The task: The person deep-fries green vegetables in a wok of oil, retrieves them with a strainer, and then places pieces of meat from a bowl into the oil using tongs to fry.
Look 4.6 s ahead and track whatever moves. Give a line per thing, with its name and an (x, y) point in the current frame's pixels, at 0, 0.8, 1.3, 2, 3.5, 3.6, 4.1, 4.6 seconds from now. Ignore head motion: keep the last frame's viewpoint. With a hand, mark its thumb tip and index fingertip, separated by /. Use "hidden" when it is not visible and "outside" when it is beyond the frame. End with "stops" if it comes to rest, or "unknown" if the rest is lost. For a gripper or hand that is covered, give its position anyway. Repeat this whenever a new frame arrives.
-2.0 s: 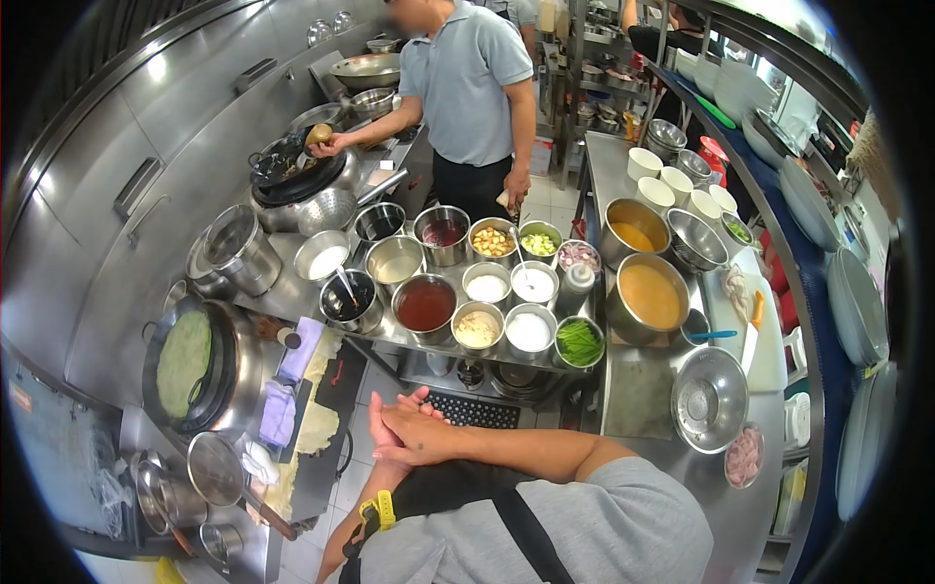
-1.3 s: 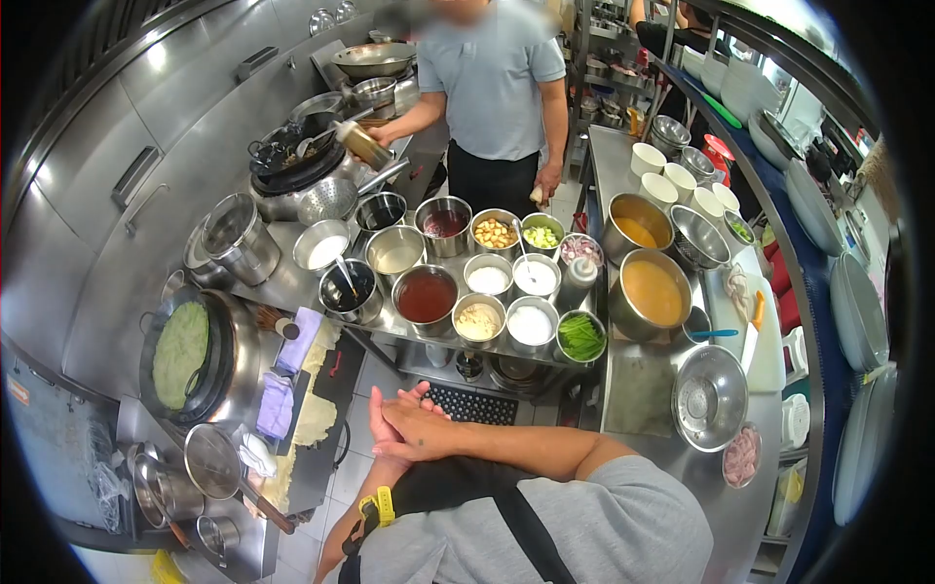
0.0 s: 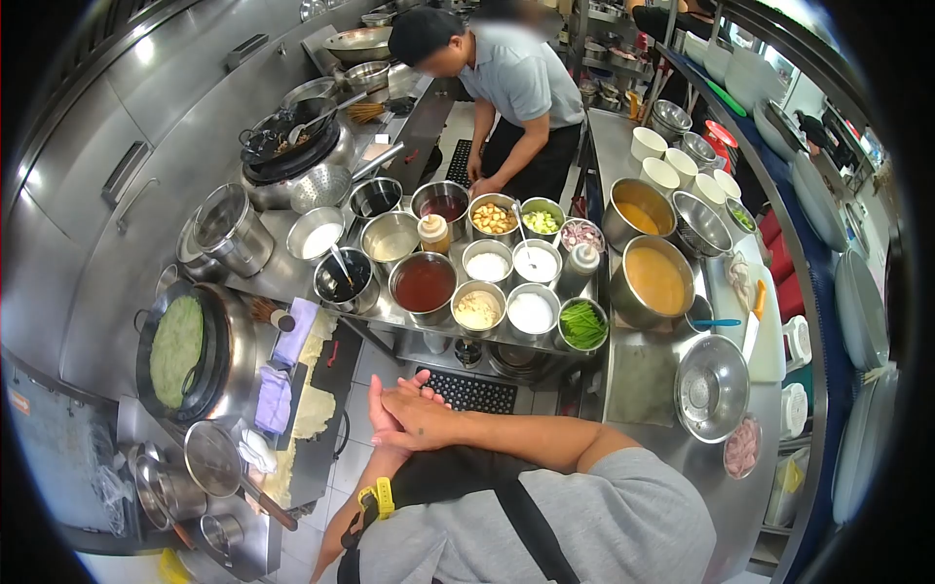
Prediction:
wire skimmer with metal handle: (219, 216) (219, 216) (219, 216) (219, 216) (172, 241) (157, 259) (140, 311) (134, 309)
left hand: (369, 376)/(424, 374) (365, 374)/(423, 370) (385, 382)/(416, 375) (287, 390)/(311, 379) (255, 403)/(260, 394) (257, 413)/(260, 405) (302, 464)/(306, 462) (385, 514)/(389, 514)
right hand: (378, 443)/(382, 409) (378, 432)/(378, 376) (373, 434)/(365, 378) (278, 433)/(274, 408) (208, 276)/(218, 267) (204, 285)/(211, 271) (184, 296)/(176, 290) (183, 292)/(177, 284)

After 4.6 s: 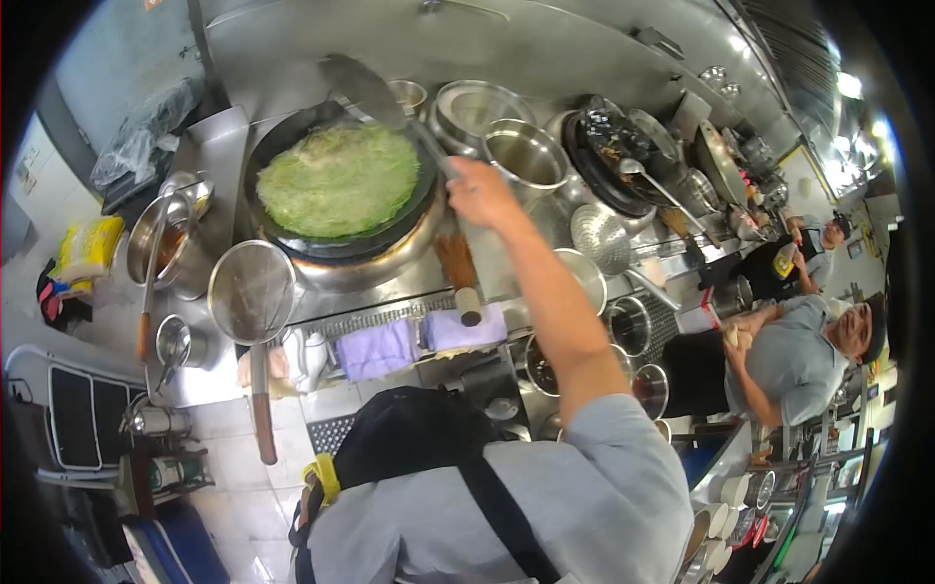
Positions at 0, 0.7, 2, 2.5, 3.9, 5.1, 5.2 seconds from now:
wire skimmer with metal handle: (362, 93) (386, 150) (337, 129) (329, 109) (357, 149) (386, 81) (415, 82)
bunch of green beans: (339, 181) (339, 181) (337, 135) (333, 180) stops
left hand: (329, 486)/(329, 486) (325, 467)/(326, 468) (245, 421)/(267, 411) (287, 439)/(297, 437) outside (349, 448)/(352, 444) (345, 456)/(346, 453)
right hand: (452, 189)/(451, 165) (454, 229)/(448, 222) (430, 237)/(418, 216) (461, 246)/(448, 214) (481, 261)/(475, 238) (450, 189)/(448, 169) (465, 188)/(465, 167)

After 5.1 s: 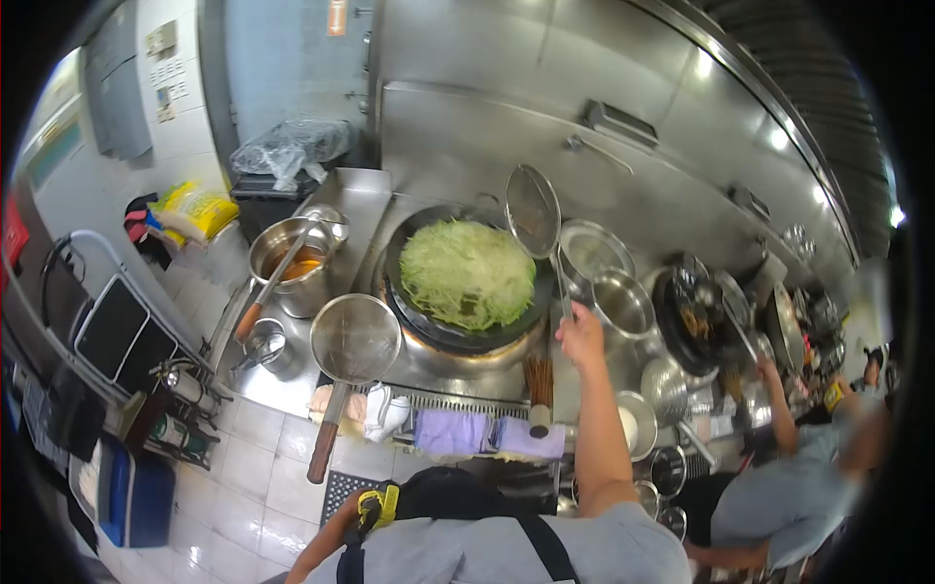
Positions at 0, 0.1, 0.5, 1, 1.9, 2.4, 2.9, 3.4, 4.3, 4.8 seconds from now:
wire skimmer with metal handle: (532, 210) (554, 218) (546, 259) (512, 291) (469, 259) (461, 257) (497, 237) (523, 231) (525, 211) (559, 252)
mesh strainer with wooden handle: (355, 339) (355, 339) (355, 339) (355, 339) (355, 339) (355, 338) (346, 305) (394, 234) (470, 262) (462, 242)
bunch of green beans: (467, 273) (467, 273) (467, 273) (467, 273) (458, 259) (457, 255) (490, 229) (508, 231) (484, 265) (478, 246)
left hand: (379, 503)/(382, 501) (371, 508)/(372, 506) (347, 527)/(347, 527) (350, 521)/(351, 521) (305, 472)/(323, 472) (323, 442)/(332, 436) (311, 452)/(315, 429) (359, 363)/(359, 342) (447, 319)/(451, 320) (432, 306)/(437, 310)
right hand: (564, 319)/(566, 303) (574, 322)/(578, 304) (562, 351)/(564, 339) (539, 365)/(542, 358) (504, 328)/(507, 327) (500, 344)/(501, 333) (535, 350)/(530, 337) (558, 347)/(552, 334) (545, 349)/(549, 331) (582, 344)/(587, 323)

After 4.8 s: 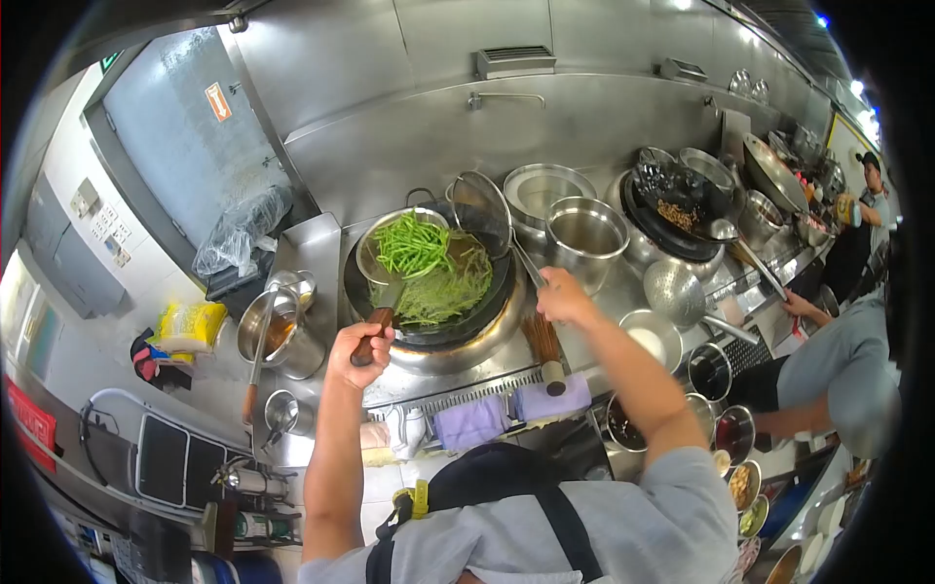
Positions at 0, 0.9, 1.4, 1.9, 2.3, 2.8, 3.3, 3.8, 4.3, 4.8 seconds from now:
wire skimmer with metal handle: (481, 215) (416, 283) (424, 251) (403, 273) (421, 274) (445, 268) (407, 279) (442, 253) (452, 271) (464, 238)
mesh strainer with wooden handle: (402, 247) (384, 205) (371, 207) (370, 211) (373, 214) (367, 220) (360, 228) (353, 257) (359, 250) (348, 264)
bunch of green beans: (411, 245) (393, 203) (382, 204) (379, 209) (382, 212) (375, 218) (369, 227) (361, 258) (368, 250) (356, 265)
left hand: (375, 324)/(384, 325) (348, 304)/(359, 301) (342, 311)/(352, 305) (341, 312)/(350, 311) (343, 318)/(353, 313) (340, 325)/(350, 319) (338, 336)/(345, 327) (345, 349)/(349, 343) (344, 352)/(347, 342) (349, 358)/(349, 350)
right hand: (544, 292)/(543, 268) (482, 322)/(486, 325) (479, 306)/(479, 304) (478, 325)/(477, 320) (494, 337)/(497, 335) (500, 343)/(499, 334) (480, 344)/(477, 332) (498, 325)/(499, 316) (510, 347)/(509, 340) (509, 322)/(517, 306)

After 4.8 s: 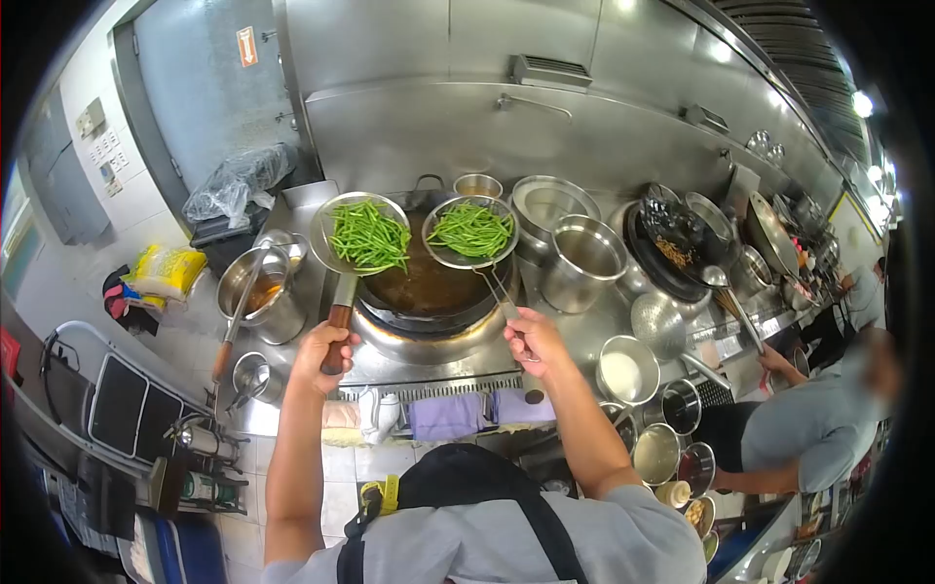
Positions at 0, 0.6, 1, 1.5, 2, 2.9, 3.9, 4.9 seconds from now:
wire skimmer with metal handle: (470, 232) (432, 222) (414, 209) (505, 136) (487, 207) (592, 239) stops
mesh strainer with wooden handle: (361, 234) (410, 237) (409, 243) (419, 192) (419, 183) (408, 135) (409, 204) (462, 194)
bunch of green beans: (370, 237) (415, 244) (415, 249) (443, 197) (454, 186) (424, 143) (471, 244) (520, 216)
left hand: (343, 331)/(344, 322) (417, 288)/(414, 285) (400, 303)/(398, 302) (370, 269)/(387, 267) (365, 259)/(384, 258) (351, 213)/(371, 213) (349, 264)/(368, 265) (422, 243)/(425, 242)
right hand: (509, 323)/(516, 308) (466, 349)/(470, 313) (492, 347)/(489, 309) (528, 290)/(534, 258) (530, 314)/(527, 297) (636, 349)/(608, 344) (645, 503)/(632, 491) (675, 508)/(668, 500)

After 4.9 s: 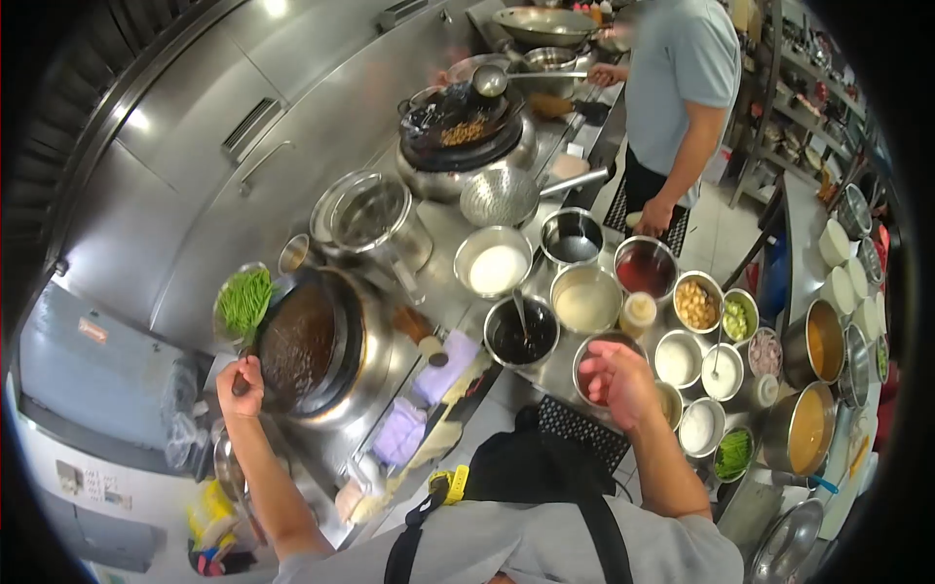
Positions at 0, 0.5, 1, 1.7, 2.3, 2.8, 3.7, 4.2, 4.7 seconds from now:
mesh strainer with wooden handle: (243, 302) (373, 114) (407, 103) (247, 277) (298, 469) (311, 453) stops
bunch of green beans: (245, 299) (371, 110) (457, 125) stops
left hand: (241, 363)/(244, 360) (360, 153)/(364, 154) (407, 155)/(395, 148) (300, 422)/(298, 397) (355, 543)/(353, 536) (325, 512)/(305, 498) (478, 543)/(484, 525) (525, 555)/(533, 541) (515, 524)/(515, 499)
right hand: (608, 351)/(596, 348) (608, 326)/(604, 319) (630, 378)/(631, 370) (579, 407)/(570, 399) (452, 524)/(447, 516) (464, 571)/(459, 559) outside unknown

